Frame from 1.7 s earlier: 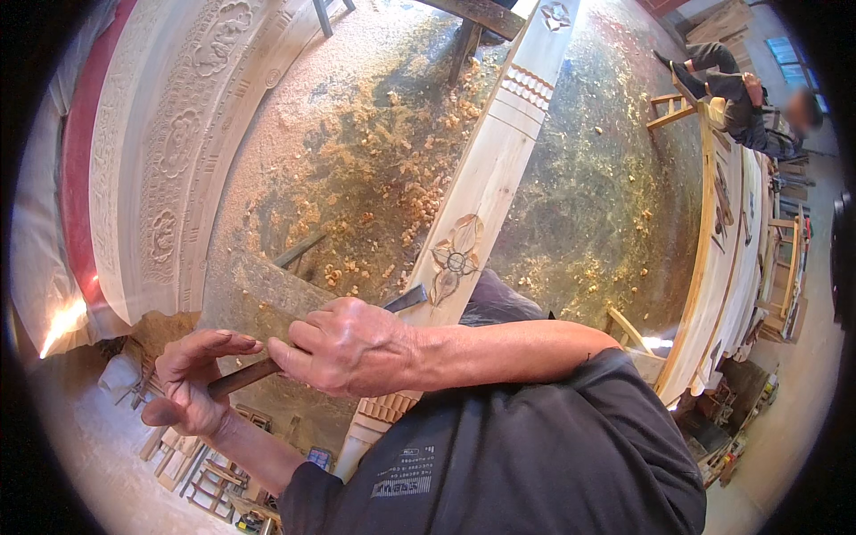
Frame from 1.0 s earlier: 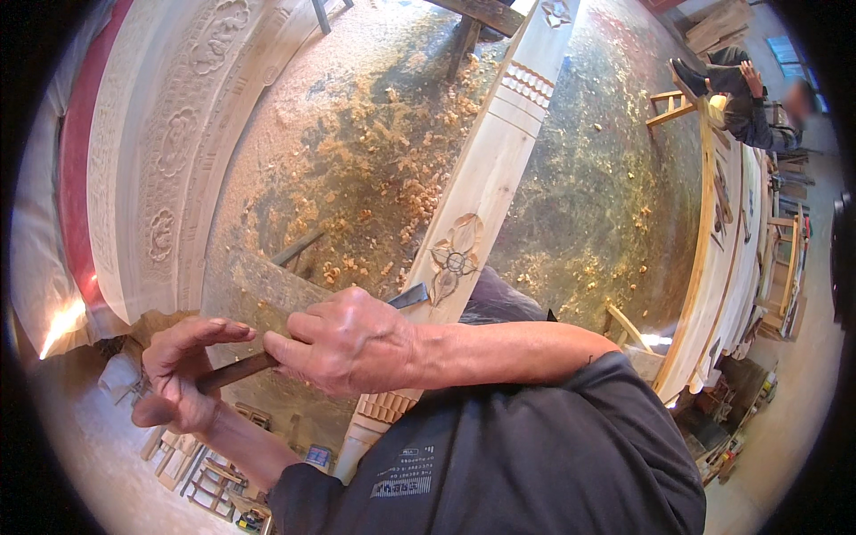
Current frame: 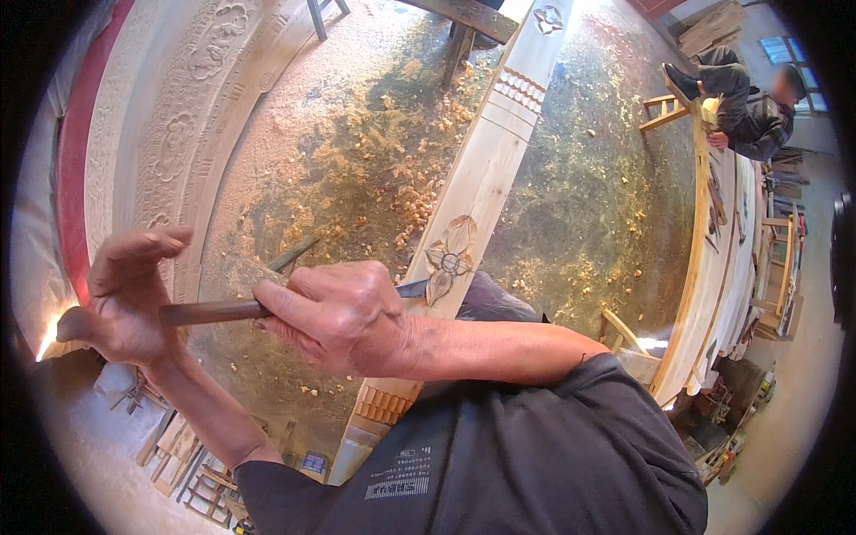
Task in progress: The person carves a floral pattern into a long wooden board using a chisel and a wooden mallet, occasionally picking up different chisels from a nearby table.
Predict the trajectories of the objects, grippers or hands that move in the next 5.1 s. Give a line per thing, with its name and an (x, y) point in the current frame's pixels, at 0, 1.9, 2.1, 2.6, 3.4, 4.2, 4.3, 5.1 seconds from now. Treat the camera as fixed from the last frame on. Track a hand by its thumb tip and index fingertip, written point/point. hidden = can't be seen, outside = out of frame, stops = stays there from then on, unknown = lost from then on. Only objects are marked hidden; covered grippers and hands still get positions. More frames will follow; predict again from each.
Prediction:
long chisel with wooden handle: (294, 306) (356, 393) (305, 347) (310, 334) (302, 306) (340, 385) (347, 403) (354, 418)
left hand: (62, 339)/(154, 227) (238, 298)/(276, 268) (120, 351)/(192, 296) (119, 393)/(213, 320) (87, 362)/(174, 242) (122, 192)/(173, 166) (224, 212)/(238, 194) (362, 198)/(360, 193)
right hand: (272, 325)/(267, 293) (334, 418)/(289, 397) (297, 373)/(276, 352) (301, 356)/(273, 330) (280, 321)/(265, 292) (339, 409)/(285, 379) (346, 427)/(297, 405) (344, 438)/(307, 422)

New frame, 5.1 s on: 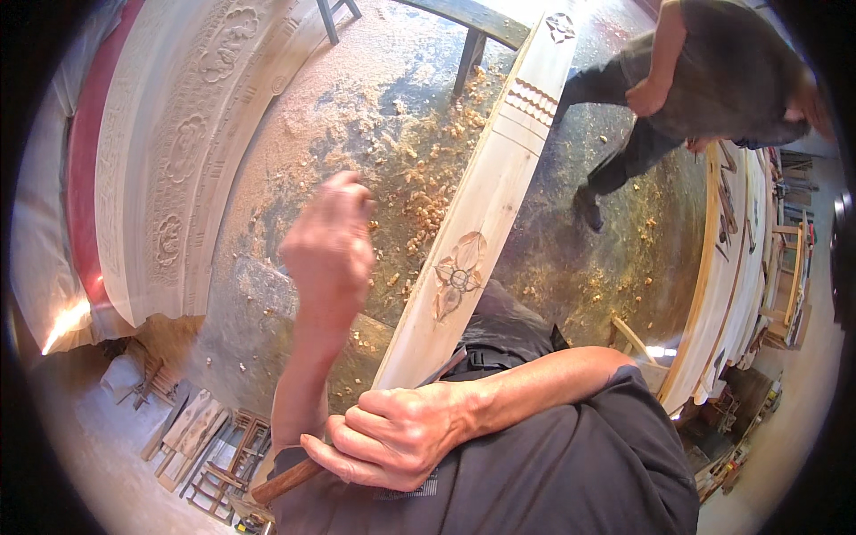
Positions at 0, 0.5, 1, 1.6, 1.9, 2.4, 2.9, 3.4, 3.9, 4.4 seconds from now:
long chisel with wooden handle: (361, 428) (341, 370) (358, 372) (362, 374) (361, 367) (363, 368) (435, 408) (445, 400) (448, 401) (563, 297)
left hand: (371, 212)/(369, 207) (143, 332)/(218, 295) (249, 498)/(292, 395) (282, 520)/(306, 407) (284, 520)/(303, 402) (255, 496)/(297, 394) (405, 331)/(397, 301) (437, 285)/(438, 269) (433, 283)/(445, 246) (428, 307)/(419, 295)
right hand: (351, 447)/(315, 431) (332, 392)/(301, 367) (344, 401)/(321, 382) (346, 411)/(349, 393) (343, 409)/(351, 388) (351, 400)/(340, 382) (426, 416)/(398, 401) (425, 404)/(415, 389) (429, 403)/(413, 392) (555, 318)/(542, 272)

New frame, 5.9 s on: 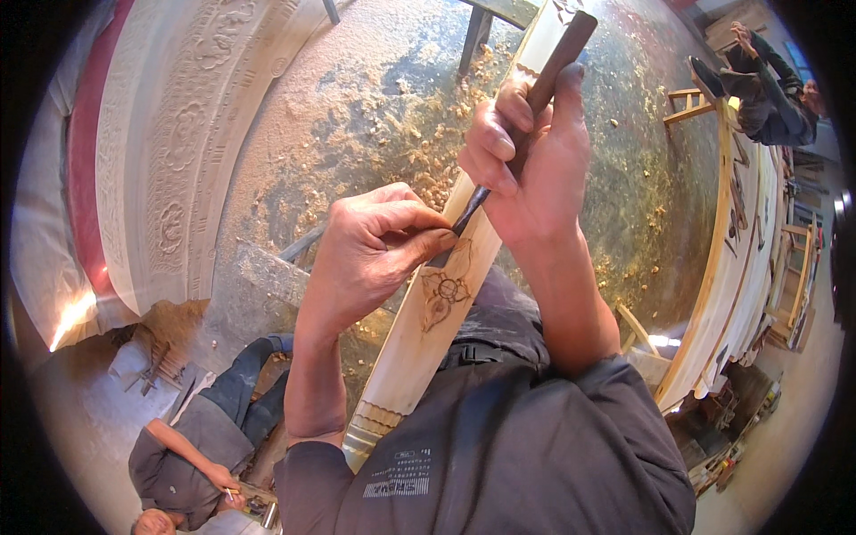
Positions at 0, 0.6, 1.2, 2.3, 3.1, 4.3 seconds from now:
long chisel with wooden handle: (515, 140) (511, 149) (488, 147) (577, 410) (530, 389) (527, 379)
left hand: (445, 243)/(446, 229) (446, 234)/(445, 225) (436, 241)/(434, 235) (480, 401)/(488, 374) (506, 381)/(506, 377) (547, 388)/(516, 368)
right hand: (584, 69)/(526, 115) (568, 75)/(519, 118) (547, 68)/(497, 109) (632, 454)/(560, 422) (570, 429)/(572, 408) (546, 476)/(567, 421)

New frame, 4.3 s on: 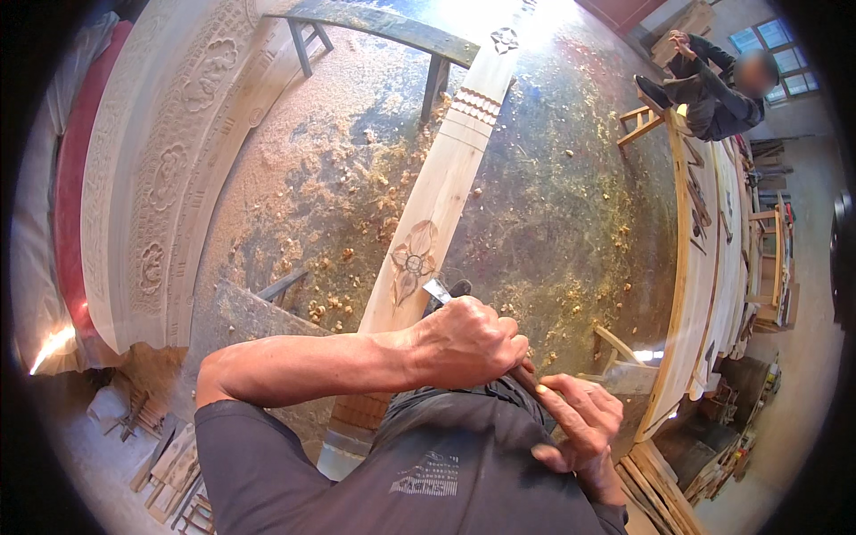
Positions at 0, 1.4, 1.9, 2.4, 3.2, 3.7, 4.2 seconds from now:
long chisel with wooden handle: (502, 354) (507, 370) (503, 368) (507, 366) (506, 360) (506, 381) (502, 372)
right hand: (542, 448)/(551, 392) (598, 518)/(604, 432) (578, 503)/(576, 418) (566, 498)/(568, 409) (603, 507)/(587, 404) (566, 500)/(571, 414) (557, 527)/(529, 446)

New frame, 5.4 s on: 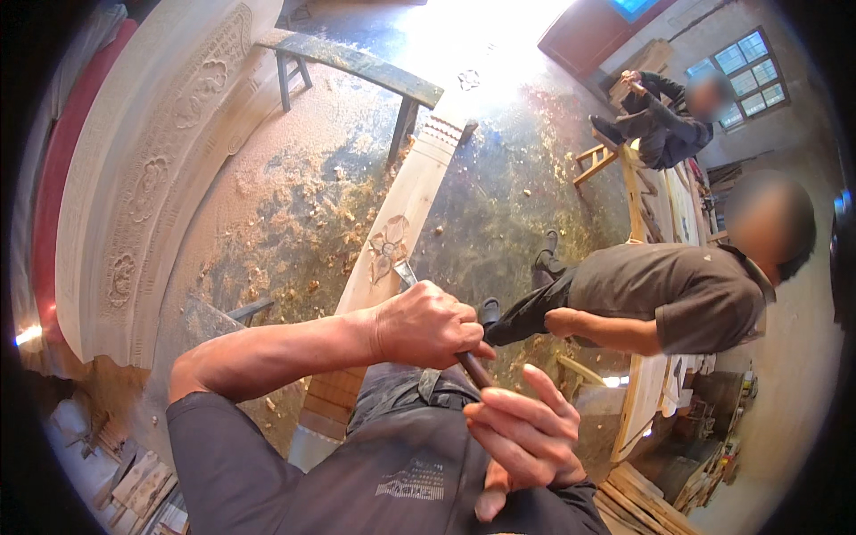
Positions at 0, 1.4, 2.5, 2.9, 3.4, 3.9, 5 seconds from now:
long chisel with wooden handle: (463, 353) (466, 377) (466, 334) (465, 331) (463, 327) (450, 336) (492, 299)
left hand: (488, 359)/(454, 340) (482, 363)/(454, 350) (473, 352)/(471, 328) (474, 342)/(477, 323) (477, 338)/(473, 322) (461, 342)/(457, 328) (400, 302)/(403, 283)
right hand: (487, 526)/(493, 435) outside/(514, 455) (509, 370)/(503, 338) (510, 366)/(504, 334) (517, 359)/(506, 332) (488, 366)/(480, 342) (521, 347)/(522, 323)

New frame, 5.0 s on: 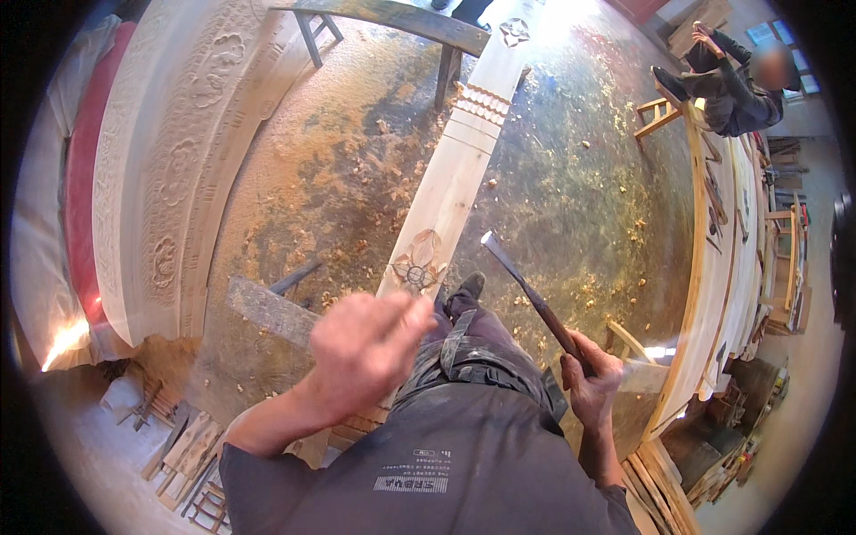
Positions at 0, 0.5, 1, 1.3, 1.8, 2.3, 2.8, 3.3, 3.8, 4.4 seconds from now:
long chisel with wooden handle: (538, 302) (526, 337) (513, 359) (511, 358) (511, 358) (516, 362) (523, 350) (509, 364) (500, 375) (497, 377)
left hand: (428, 331)/(429, 316) (412, 266)/(408, 263) (517, 376)/(539, 351) (515, 376)/(532, 352) (518, 387)/(526, 358) (525, 386)/(512, 361) (527, 367)/(524, 346) (510, 372)/(525, 357) (507, 398)/(495, 373) (512, 414)/(493, 380)
right hand: (563, 359)/(567, 333) (559, 380)/(564, 350) (562, 398)/(556, 373) (558, 401)/(551, 373) (552, 398)/(550, 370) (695, 452)/(653, 362) (718, 432)/(678, 339) (586, 436)/(581, 370) (540, 419)/(531, 398) (539, 424)/(530, 402)

